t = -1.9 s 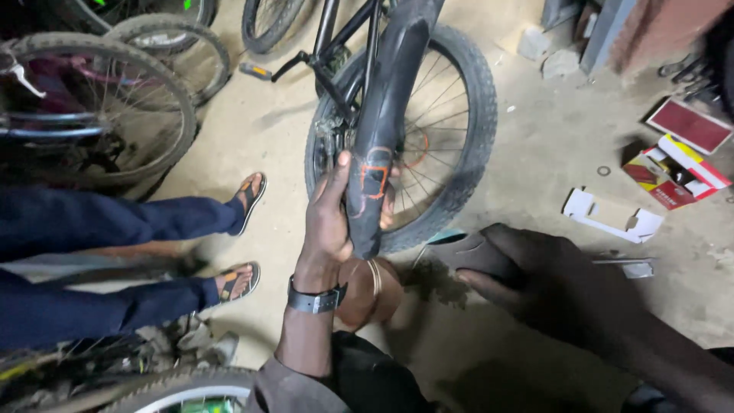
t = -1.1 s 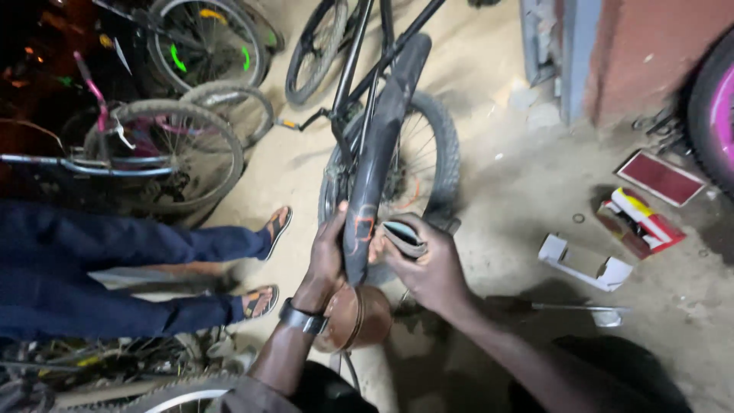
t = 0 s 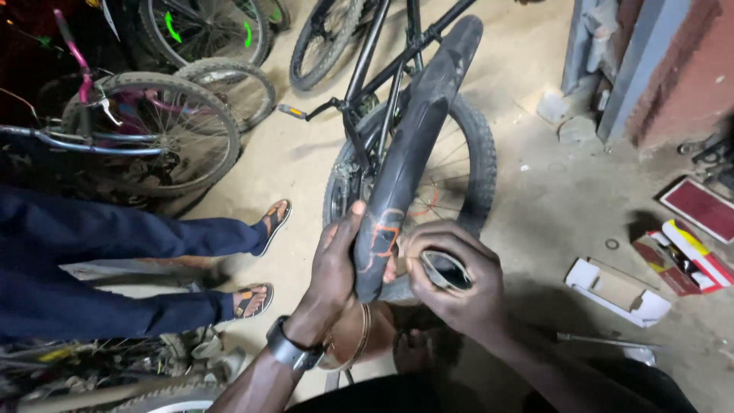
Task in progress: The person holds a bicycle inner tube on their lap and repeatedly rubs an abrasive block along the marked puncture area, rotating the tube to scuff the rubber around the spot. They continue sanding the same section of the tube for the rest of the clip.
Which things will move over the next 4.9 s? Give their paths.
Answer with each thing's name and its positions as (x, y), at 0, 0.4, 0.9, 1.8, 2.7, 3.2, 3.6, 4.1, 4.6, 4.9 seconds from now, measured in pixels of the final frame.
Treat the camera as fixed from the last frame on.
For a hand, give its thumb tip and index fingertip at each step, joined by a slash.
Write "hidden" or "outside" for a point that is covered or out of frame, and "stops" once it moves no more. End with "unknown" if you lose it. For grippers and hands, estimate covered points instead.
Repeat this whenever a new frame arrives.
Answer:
black rubber inner tube: (413, 143) (409, 154) (418, 159) (433, 154) (459, 148) (456, 153) (444, 148) (448, 142) (449, 154) (432, 153)
folded piece of sandpaper: (445, 271) (432, 277) (426, 281) (431, 289) (470, 251) (443, 278) (441, 282) (442, 284) (440, 290) (454, 286)
left hand: (353, 203)/(381, 241) (348, 215)/(380, 234) (362, 219)/(383, 251) (373, 208)/(399, 245) (393, 202)/(420, 244) (395, 209)/(417, 248) (388, 216)/(428, 233) (392, 214)/(431, 248) (393, 220)/(430, 256) (375, 213)/(420, 243)
right hand: (408, 255)/(410, 262) (386, 270)/(393, 252) (396, 272)/(398, 249) (406, 250)/(405, 253) (455, 271)/(479, 232) (447, 284)/(453, 277) (434, 295)/(449, 280) (438, 294)/(452, 288) (442, 306)/(449, 291) (451, 286)/(468, 288)

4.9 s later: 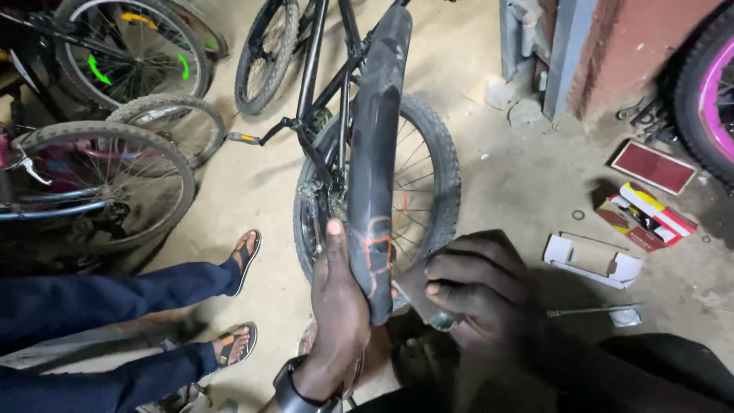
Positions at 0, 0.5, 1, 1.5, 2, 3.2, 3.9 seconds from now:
black rubber inner tube: (375, 155) (376, 152) (384, 158) (372, 160) (378, 146) (399, 150) (381, 148)
folded piece of sandpaper: (421, 293) (423, 283) (437, 261) (448, 262) (437, 232) (446, 281) (449, 255)
left hand: (326, 230)/(381, 251) (330, 226)/(382, 239) (334, 224)/(380, 242) (323, 223)/(365, 249) (336, 218)/(387, 240) (354, 224)/(395, 258) (327, 203)/(371, 238)
right hand: (418, 293)/(435, 293) (417, 283)/(439, 277) (424, 282)/(431, 254) (423, 261)/(415, 239) (402, 276)/(403, 252) (420, 271)/(421, 260) (435, 239)/(427, 249)

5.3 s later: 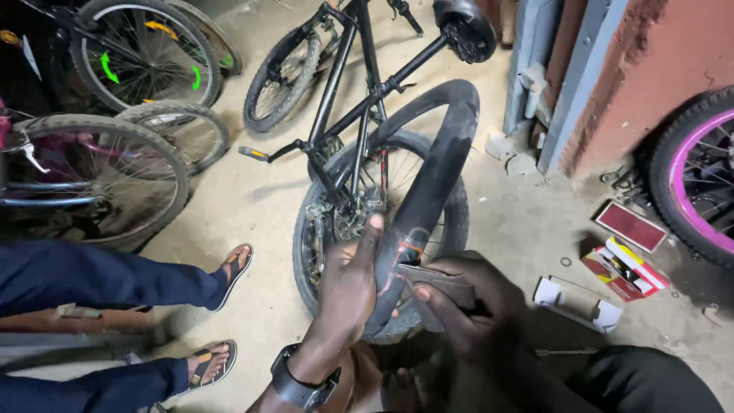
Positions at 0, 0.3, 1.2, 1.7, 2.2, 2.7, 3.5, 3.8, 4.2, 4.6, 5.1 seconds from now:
black rubber inner tube: (434, 184) (436, 188) (409, 192) (400, 181) (415, 184) (437, 187) (487, 183) (464, 192) (445, 182) stops
folded piece of sandpaper: (438, 286) (445, 282) (440, 282) (437, 302) (438, 276) (455, 261) (466, 257) (507, 257) (446, 256) (456, 239) (476, 282)
left hand: (372, 220)/(387, 276) (371, 226)/(393, 281) (352, 234)/(388, 269) (344, 228)/(375, 265) (366, 230)/(393, 267) (386, 238)/(411, 263) (434, 280)/(430, 263) (406, 260)/(424, 282) (395, 256)/(414, 280) (396, 253)/(421, 272) (392, 253)/(415, 275)
right hand: (426, 298)/(430, 274) (422, 283)/(421, 263) (422, 295)/(436, 265) (411, 308)/(417, 289) (413, 284)/(425, 265) (436, 271)/(438, 243) (443, 275)/(449, 247) (477, 261)/(489, 226) (424, 268)/(440, 232) (434, 251)/(445, 225) (485, 304)/(455, 250)

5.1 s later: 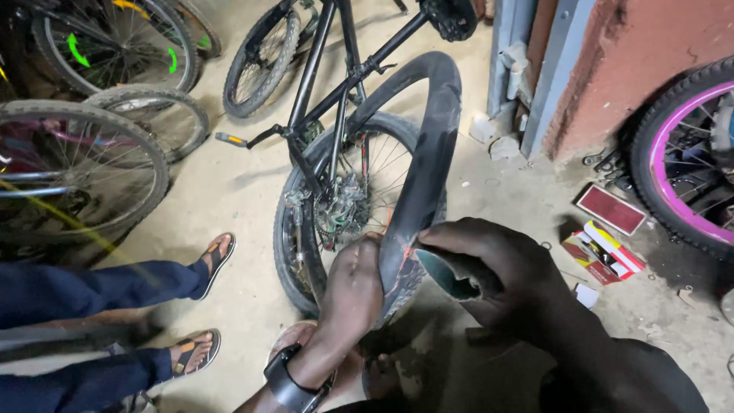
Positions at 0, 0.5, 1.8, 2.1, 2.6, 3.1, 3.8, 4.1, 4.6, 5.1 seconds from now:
black rubber inner tube: (429, 166) (439, 181) (430, 193) (425, 185) (421, 181) (419, 179) (419, 182) (419, 181) (435, 180) (425, 177)
folded piece of sandpaper: (454, 273) (419, 298) (484, 249) (478, 251) (471, 249) (460, 241) (461, 243) (460, 243) (451, 264) (428, 269)
left hand: (370, 242)/(393, 265) (383, 247)/(398, 281) (371, 239)/(384, 279) (367, 235)/(385, 267) (365, 237)/(383, 263) (370, 249)/(382, 250) (368, 246)/(382, 255) (370, 253)/(379, 254) (374, 231)/(391, 269) (375, 234)/(390, 273)
right hand: (463, 295)/(434, 240) (430, 281)/(397, 261) (461, 272)/(463, 224) (451, 272)/(452, 232) (433, 271)/(445, 226) (417, 265)/(439, 220) (419, 265)/(438, 222) (417, 266)/(438, 221) (446, 279)/(449, 249) (415, 271)/(443, 243)

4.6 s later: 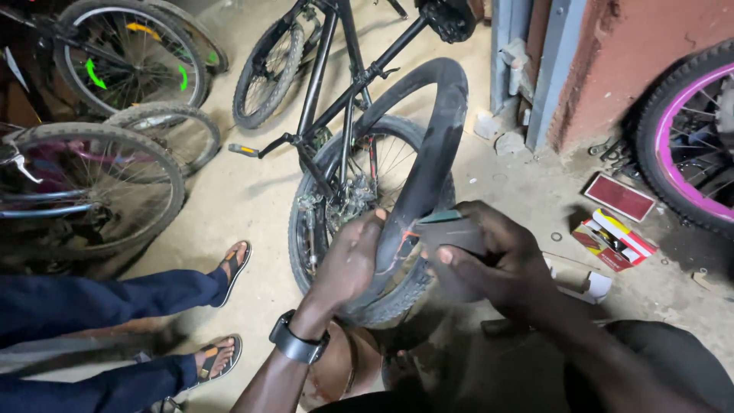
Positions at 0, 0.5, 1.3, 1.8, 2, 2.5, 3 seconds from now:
black rubber inner tube: (434, 163) (424, 162) (436, 169) (431, 167) (438, 157) (438, 159) (402, 166)
folded piece of sandpaper: (452, 241) (432, 250) (432, 269) (435, 256) (434, 241) (429, 253) (486, 248)
left hand: (378, 214)/(396, 248) (381, 219)/(396, 254) (380, 222)/(402, 241) (386, 223)/(402, 243) (389, 217)/(410, 238) (387, 224)/(402, 238) (354, 209)/(383, 232)
right hand: (448, 255)/(450, 228) (420, 252)/(446, 225) (425, 254)/(438, 257) (433, 246)/(449, 242) (427, 245)/(454, 257) (428, 248)/(442, 234) (481, 247)/(493, 212)

